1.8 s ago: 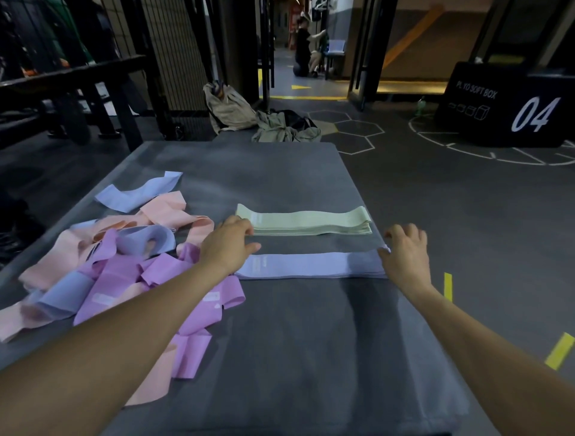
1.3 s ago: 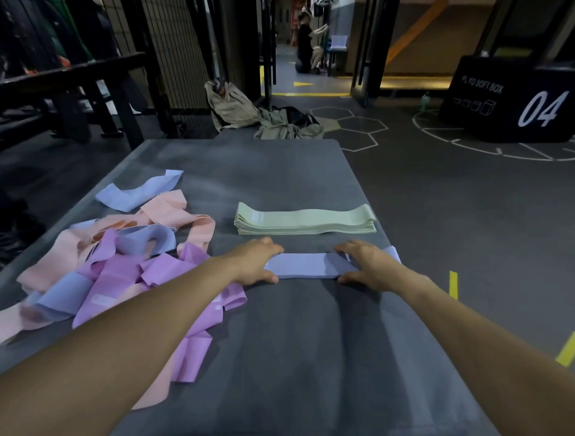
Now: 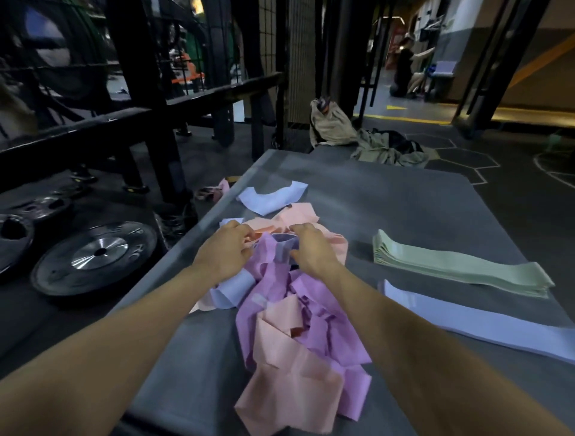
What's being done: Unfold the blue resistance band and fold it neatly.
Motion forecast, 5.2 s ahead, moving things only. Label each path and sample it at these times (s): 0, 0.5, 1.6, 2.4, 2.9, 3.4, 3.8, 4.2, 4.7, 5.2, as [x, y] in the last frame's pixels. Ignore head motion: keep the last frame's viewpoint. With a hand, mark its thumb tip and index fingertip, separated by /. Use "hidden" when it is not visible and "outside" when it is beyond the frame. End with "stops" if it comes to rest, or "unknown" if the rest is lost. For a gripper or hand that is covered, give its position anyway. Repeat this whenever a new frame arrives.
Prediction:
blue resistance band: [282, 244] [283, 234] [486, 192] [552, 369] [485, 352] [474, 376] [487, 373] [486, 415] [492, 362] [507, 355]
left hand: [250, 246]/[255, 234] [269, 232]/[266, 230] [401, 169]/[395, 163] [422, 302]/[399, 310] [361, 271]/[362, 265] [355, 292]/[359, 287] [352, 304]/[364, 291] [384, 329]/[382, 333] [379, 284]/[376, 293] [387, 278]/[393, 285]
right hand: [295, 252]/[292, 237] [294, 218]/[281, 219] [524, 107]/[506, 99] outside outside [570, 401]/[562, 399] outside [573, 416]/[568, 399] outside outside

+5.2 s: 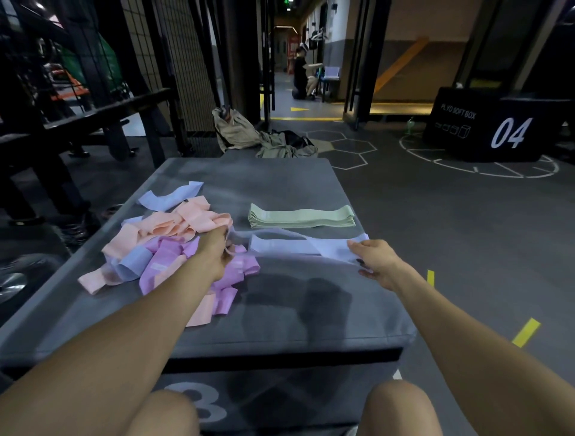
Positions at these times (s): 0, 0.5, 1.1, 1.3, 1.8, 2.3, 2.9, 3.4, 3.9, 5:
blue resistance band: [292, 246] [311, 296] [309, 295] [312, 264] [313, 230] [309, 233] [304, 230] [286, 236] stops
blue resistance band: [135, 262] [135, 262] [135, 262] [135, 262] [135, 262] [135, 262] [135, 262] [135, 262] [109, 266] [109, 191]
blue resistance band: [132, 220] [132, 220] [132, 220] [132, 220] [132, 220] [132, 220] [132, 220] [132, 220] [132, 220] [116, 231]
left hand: [232, 224]/[234, 227] [250, 278]/[253, 274] [240, 261]/[238, 252] [243, 244]/[236, 238] [251, 226]/[251, 222] [257, 234]/[253, 233] [252, 240]/[251, 234] [250, 229]/[247, 224] [152, 250]/[148, 237] [106, 157]/[105, 150]
right hand: [347, 243]/[350, 253] [358, 286]/[359, 290] [365, 299]/[374, 297] [374, 272]/[374, 273] [369, 234]/[369, 229] [368, 234]/[368, 229] [273, 260]/[275, 240] [262, 246]/[265, 232] [172, 251]/[178, 239] [123, 198]/[138, 183]

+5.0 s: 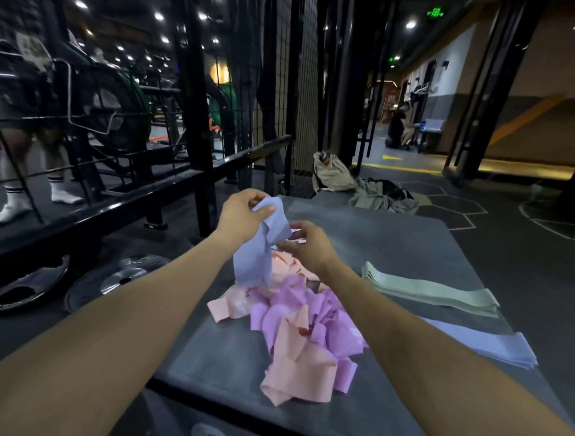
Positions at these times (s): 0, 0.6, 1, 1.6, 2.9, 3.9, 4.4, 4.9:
blue resistance band: [265, 236] [324, 246] [393, 278] [454, 278] [458, 324] [450, 331] stops
blue resistance band: [252, 268] [274, 311] [266, 329] stops
left hand: [270, 204]/[269, 198] [327, 217]/[322, 208] [395, 247]/[392, 229] [409, 193]/[416, 200] [377, 291]/[377, 290] [370, 306]/[371, 299] [407, 338]/[404, 303] [405, 332]/[406, 303]
right hand: [274, 243]/[285, 229] [366, 227]/[367, 221] [394, 232]/[397, 226] [426, 268]/[441, 271] [535, 337]/[534, 331] [528, 345]/[530, 337] [442, 347]/[441, 313] [444, 344]/[442, 314]

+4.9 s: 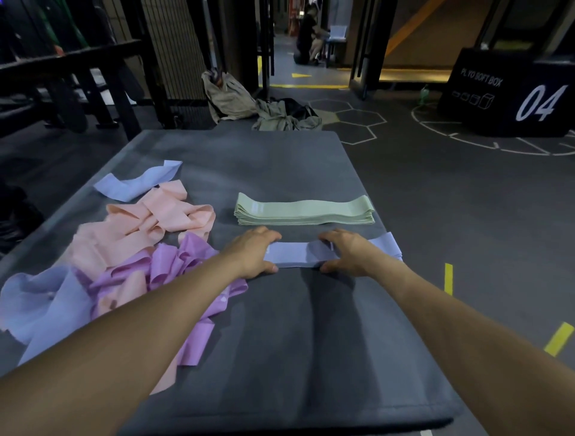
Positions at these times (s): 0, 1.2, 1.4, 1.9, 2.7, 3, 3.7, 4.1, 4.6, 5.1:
blue resistance band: [313, 253] [290, 280] stops
blue resistance band: [45, 307] [33, 322] [28, 310] [37, 200] [225, 257] [194, 297] [230, 287] [246, 282] [256, 270] [259, 285]
left hand: [279, 264]/[281, 231] [55, 341]/[45, 338] [20, 316]/[20, 302] [26, 200]/[41, 177] [165, 202]/[146, 227] [178, 218]/[166, 220] [181, 217]/[181, 241] [173, 247]/[183, 249] [179, 261]/[188, 260] [182, 269]/[176, 277]
right hand: [318, 265]/[318, 234] [101, 309]/[111, 287] [96, 300]/[107, 279] [93, 209]/[104, 185] [265, 201]/[262, 205] [277, 256]/[267, 255] [281, 248]/[282, 251] [293, 211]/[294, 232] [353, 215]/[348, 223] [360, 236]/[354, 234]

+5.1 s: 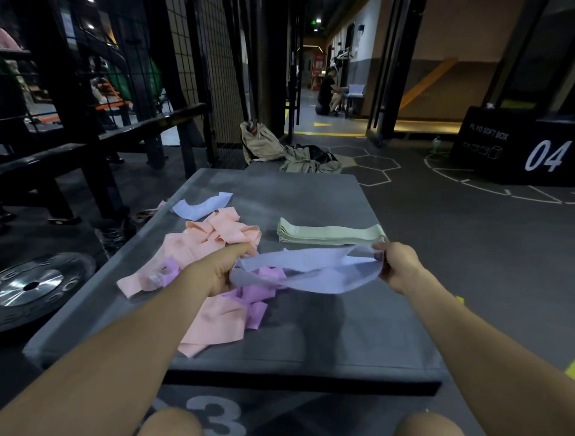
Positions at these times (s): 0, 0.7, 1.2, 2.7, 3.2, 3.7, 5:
blue resistance band: [307, 271] [327, 272] [340, 260] [340, 257] [338, 266] [336, 265] hidden
left hand: [258, 259]/[257, 261] [271, 283]/[279, 273] [359, 228]/[356, 220] [289, 235]/[287, 239] [284, 251]/[281, 251] [283, 254]/[284, 252] [198, 215]/[197, 209]
right hand: [374, 247]/[370, 245] [388, 251]/[391, 251] [358, 219]/[371, 213] [404, 253]/[406, 249] [403, 258]/[403, 255] [330, 268]/[331, 254] [219, 217]/[220, 210]

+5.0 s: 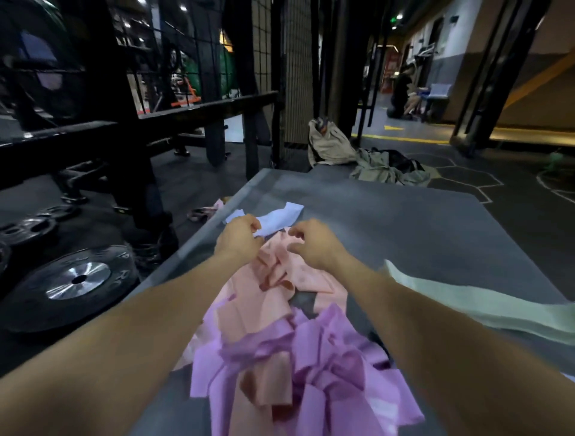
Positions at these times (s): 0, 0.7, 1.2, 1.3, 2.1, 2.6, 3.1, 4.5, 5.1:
blue resistance band: [267, 221] [274, 216] [294, 183] [309, 198] [500, 422] [544, 388] outside [478, 376] [531, 364]
left hand: [259, 237]/[257, 227] [253, 221]/[256, 226] [299, 121]/[289, 131] [318, 93]/[302, 112] [516, 366]/[496, 321] [535, 388]/[491, 354] [479, 313]/[506, 324] [337, 267]/[343, 257] [399, 307]/[413, 314]
right hand: [289, 246]/[290, 234] [287, 235]/[290, 240] [315, 177]/[331, 176] [333, 154]/[353, 152] outside outside [516, 427]/[488, 348] outside outside

